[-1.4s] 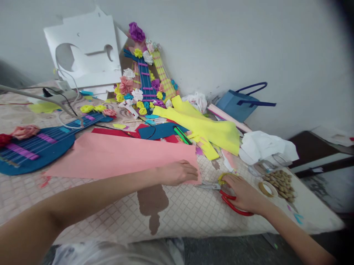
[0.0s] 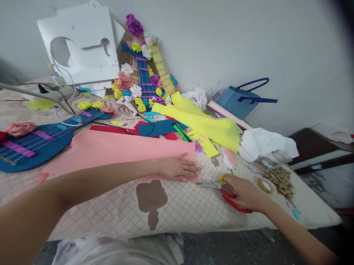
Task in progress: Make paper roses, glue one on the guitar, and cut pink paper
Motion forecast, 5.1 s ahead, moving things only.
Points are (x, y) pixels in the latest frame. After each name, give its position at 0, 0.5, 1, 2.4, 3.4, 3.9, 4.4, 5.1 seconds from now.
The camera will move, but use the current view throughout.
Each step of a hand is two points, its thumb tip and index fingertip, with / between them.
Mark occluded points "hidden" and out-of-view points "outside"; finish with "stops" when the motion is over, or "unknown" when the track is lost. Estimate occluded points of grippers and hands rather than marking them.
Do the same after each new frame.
right hand: (225, 193)/(225, 188) (225, 193)/(225, 188) (226, 193)/(227, 189) (224, 193)/(225, 189) (224, 191)/(225, 190) (222, 194)/(225, 190) (221, 194)/(224, 189) (219, 195)/(220, 188)

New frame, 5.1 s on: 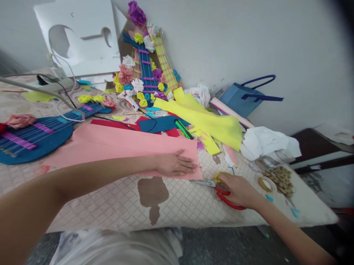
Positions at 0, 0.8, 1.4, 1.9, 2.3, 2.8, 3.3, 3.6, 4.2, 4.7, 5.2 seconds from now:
red and yellow handled scissors: (218, 188) (216, 187) (217, 188) (214, 187) (215, 188) (211, 188) (211, 187) (207, 186) (207, 188) (206, 188) (201, 186)
left hand: (184, 177)/(197, 174) (184, 177)/(198, 174) (184, 174)/(198, 172) (181, 172)/(194, 170) (181, 172)/(195, 169) (180, 172)/(193, 169) (180, 172)/(194, 169) (180, 172)/(193, 169) (178, 172)/(191, 170) stops
right hand: (219, 192)/(220, 186) (217, 191)/(218, 185) (219, 191)/(220, 186) (216, 190)/(216, 185) (217, 191)/(217, 186) (212, 191)/(213, 185) (211, 192)/(213, 185) (209, 192)/(210, 184) (209, 193)/(208, 185) (208, 192)/(208, 186) (203, 192)/(202, 184)

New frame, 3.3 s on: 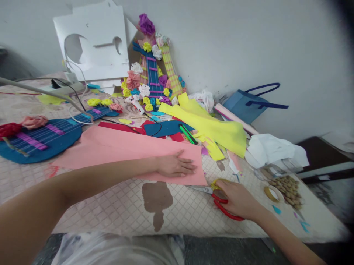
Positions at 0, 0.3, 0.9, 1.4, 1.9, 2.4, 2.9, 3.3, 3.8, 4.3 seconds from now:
red and yellow handled scissors: (215, 194) (212, 194) (211, 195) (210, 195) (206, 193) (207, 194) (203, 193) (202, 194) (201, 194) (196, 192)
right hand: (216, 200)/(218, 193) (214, 199)/(215, 192) (214, 201)/(213, 193) (213, 199)/(212, 193) (207, 199)/(207, 191) (208, 200)/(208, 192) (202, 201)/(205, 191) (203, 198)/(204, 191) (200, 200)/(202, 191) (196, 196)/(199, 190)

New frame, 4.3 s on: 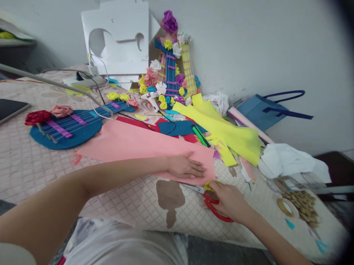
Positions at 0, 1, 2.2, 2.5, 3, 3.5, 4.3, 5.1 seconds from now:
red and yellow handled scissors: (207, 194) (206, 195) (201, 194) (201, 195) (197, 194) (198, 194) (196, 192) (191, 191)
left hand: (195, 178)/(207, 179) (179, 174)/(193, 175) (177, 174)/(191, 173) (178, 173)/(191, 172) (178, 173)/(191, 172) (175, 170)/(188, 168) unknown
right hand: (207, 199)/(210, 193) (207, 201)/(208, 193) (202, 199)/(203, 191) (204, 199)/(203, 193) (198, 199)/(199, 191) (198, 201)/(200, 192) (195, 201)/(199, 190) (190, 197)/(194, 189)

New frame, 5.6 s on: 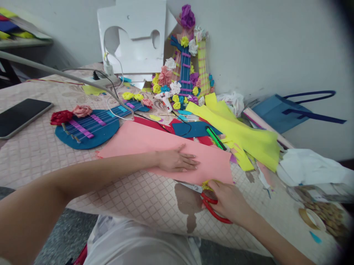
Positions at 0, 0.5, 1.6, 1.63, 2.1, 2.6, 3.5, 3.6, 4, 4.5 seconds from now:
left hand: (186, 172)/(201, 172) (186, 173)/(199, 172) (159, 173)/(163, 174) (159, 173)/(163, 175) (163, 179)/(161, 180) (172, 172)/(178, 176) (171, 178)/(187, 175) (171, 177)/(188, 175) (167, 171)/(182, 170) (167, 171)/(182, 170)

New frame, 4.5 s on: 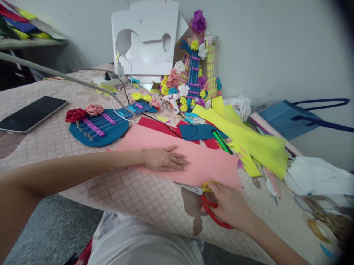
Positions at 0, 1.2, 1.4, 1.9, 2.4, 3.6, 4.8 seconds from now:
red and yellow handled scissors: (204, 196) (198, 193) (200, 194) (197, 192) (194, 192) (189, 191) (185, 190)
right hand: (204, 204)/(207, 194) (198, 204)/(203, 193) (200, 206)/(204, 194) (196, 201)/(201, 192) (193, 202)/(200, 192) (191, 197)/(195, 191) (187, 195)/(191, 190)

